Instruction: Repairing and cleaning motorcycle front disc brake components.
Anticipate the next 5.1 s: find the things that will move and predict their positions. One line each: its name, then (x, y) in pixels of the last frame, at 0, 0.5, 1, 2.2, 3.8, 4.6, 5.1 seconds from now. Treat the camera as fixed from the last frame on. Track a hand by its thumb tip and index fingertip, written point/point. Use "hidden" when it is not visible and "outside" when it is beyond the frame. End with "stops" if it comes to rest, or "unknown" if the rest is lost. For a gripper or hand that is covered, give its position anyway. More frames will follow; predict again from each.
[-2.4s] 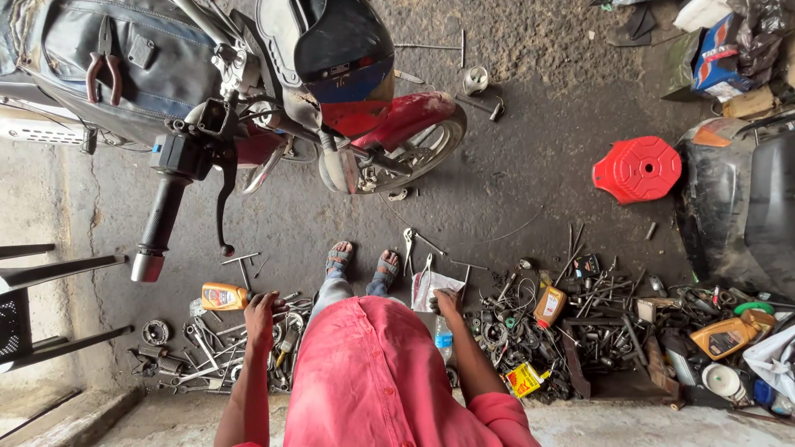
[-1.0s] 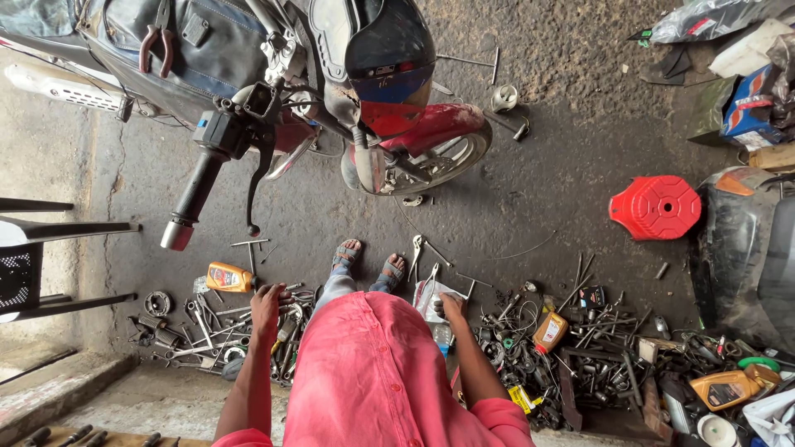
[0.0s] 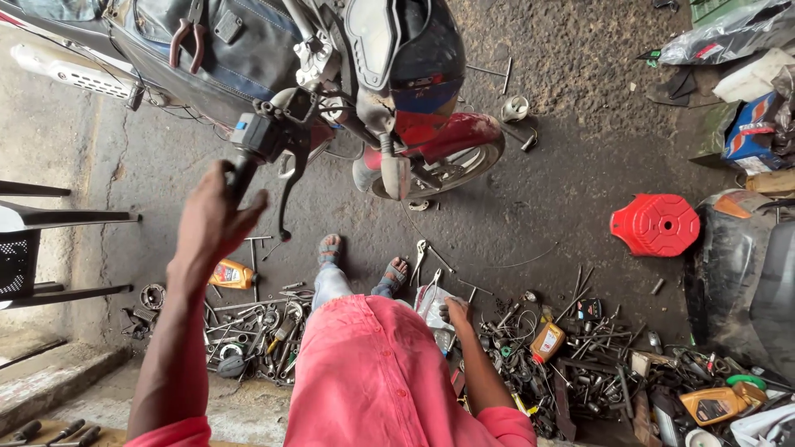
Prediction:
motorcycle handlebar: (318, 62) (363, 45) (389, 44) (407, 77) hidden hidden hidden
left hand: (260, 195)/(235, 180) (313, 176)/(319, 146) (364, 195)/(363, 179) (312, 295)/(359, 263) (396, 216)/(390, 222) unknown
right hand: (446, 296)/(443, 298) (436, 297)/(435, 300) (398, 249)/(417, 253) (389, 295)/(389, 295) (406, 317)/(406, 316) (431, 315)/(434, 321) unknown

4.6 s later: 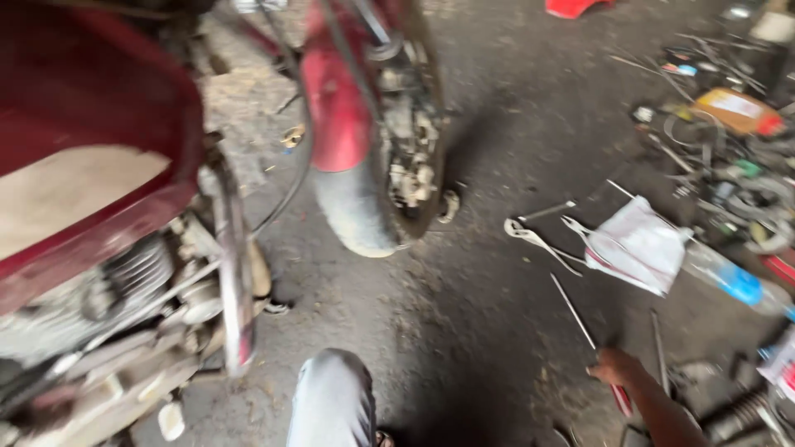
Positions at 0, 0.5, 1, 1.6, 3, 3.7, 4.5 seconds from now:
silver brake caliper on hose: (412, 174) (412, 174) (412, 174) (438, 168) (598, 291) (494, 363) (426, 373)

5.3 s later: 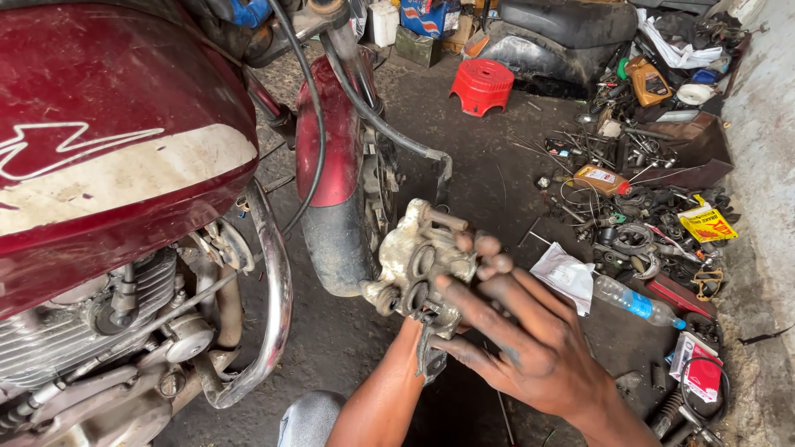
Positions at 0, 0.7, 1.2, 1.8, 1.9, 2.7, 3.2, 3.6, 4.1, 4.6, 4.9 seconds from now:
silver brake caliper on hose: (422, 267) (487, 224) (455, 237) (468, 261) (462, 264) (455, 276) (458, 278) (458, 279) (463, 275) (475, 268) (490, 271)
left hand: (439, 263)/(463, 256) (437, 211)/(461, 196) (469, 259)/(434, 233) (452, 255)/(468, 219) (445, 259)/(467, 219) (423, 282)/(470, 226) (424, 291)/(474, 225) (426, 290)/(474, 226) (436, 282)/(471, 224) (459, 273)/(475, 229) (492, 270)/(490, 242)
right hand: (443, 347)/(444, 277) (499, 295)/(493, 250) (482, 305)/(465, 264) (505, 312)/(497, 262) (504, 313)/(495, 264) (496, 324)/(492, 274) (498, 333)/(496, 277) (498, 330)/(498, 275) (504, 323)/(504, 262) (508, 317)/(514, 246) (502, 317)/(515, 222)

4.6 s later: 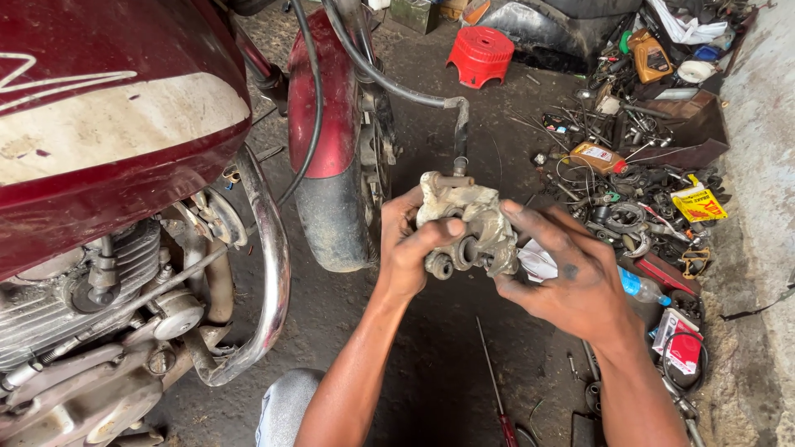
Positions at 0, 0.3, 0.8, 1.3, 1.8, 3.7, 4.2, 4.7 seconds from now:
silver brake caliper on hose: (467, 226) (481, 231) (377, 246) (378, 215) (378, 215) hidden hidden hidden
metal caliper mounting bracket: hidden hidden (394, 257) (394, 257) (386, 268) hidden hidden (572, 382)
left hand: (452, 230)/(467, 187) (484, 229)/(481, 202) (401, 282)/(360, 251) (412, 318)/(393, 294) (381, 297)/(374, 296) unknown
right hand: (499, 276)/(509, 201) (492, 276)/(509, 179) (493, 276)/(494, 241) (469, 426)/(471, 365) (463, 436)/(463, 367) outside outside outside

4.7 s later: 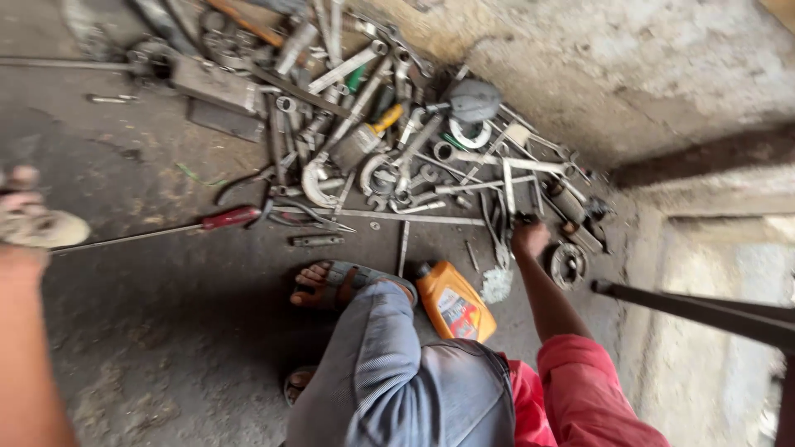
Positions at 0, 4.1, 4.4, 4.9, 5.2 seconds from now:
small dark hand tool: (524, 220) hidden (272, 89) outside outside

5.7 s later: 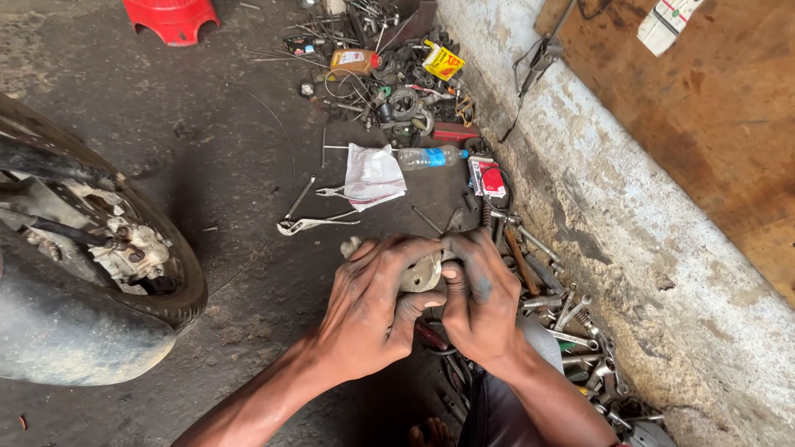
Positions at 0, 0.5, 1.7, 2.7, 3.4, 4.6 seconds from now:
metal caliper mounting bracket: (415, 269) (392, 276) (408, 278) (417, 286) (405, 273) (405, 267)
small dark hand tool: (447, 256) (435, 279) (445, 281) (439, 268) stops
left hand: (429, 293)/(431, 245) (380, 316)/(422, 283) (390, 303)/(413, 266) (427, 291)/(428, 290) (400, 305)/(415, 269) (398, 296)/(406, 260)
right hand: (452, 260)/(449, 241) (445, 278)/(426, 307) (439, 274)/(443, 298) (446, 266)/(446, 264) (441, 272)/(454, 286) (441, 286)/(433, 267)

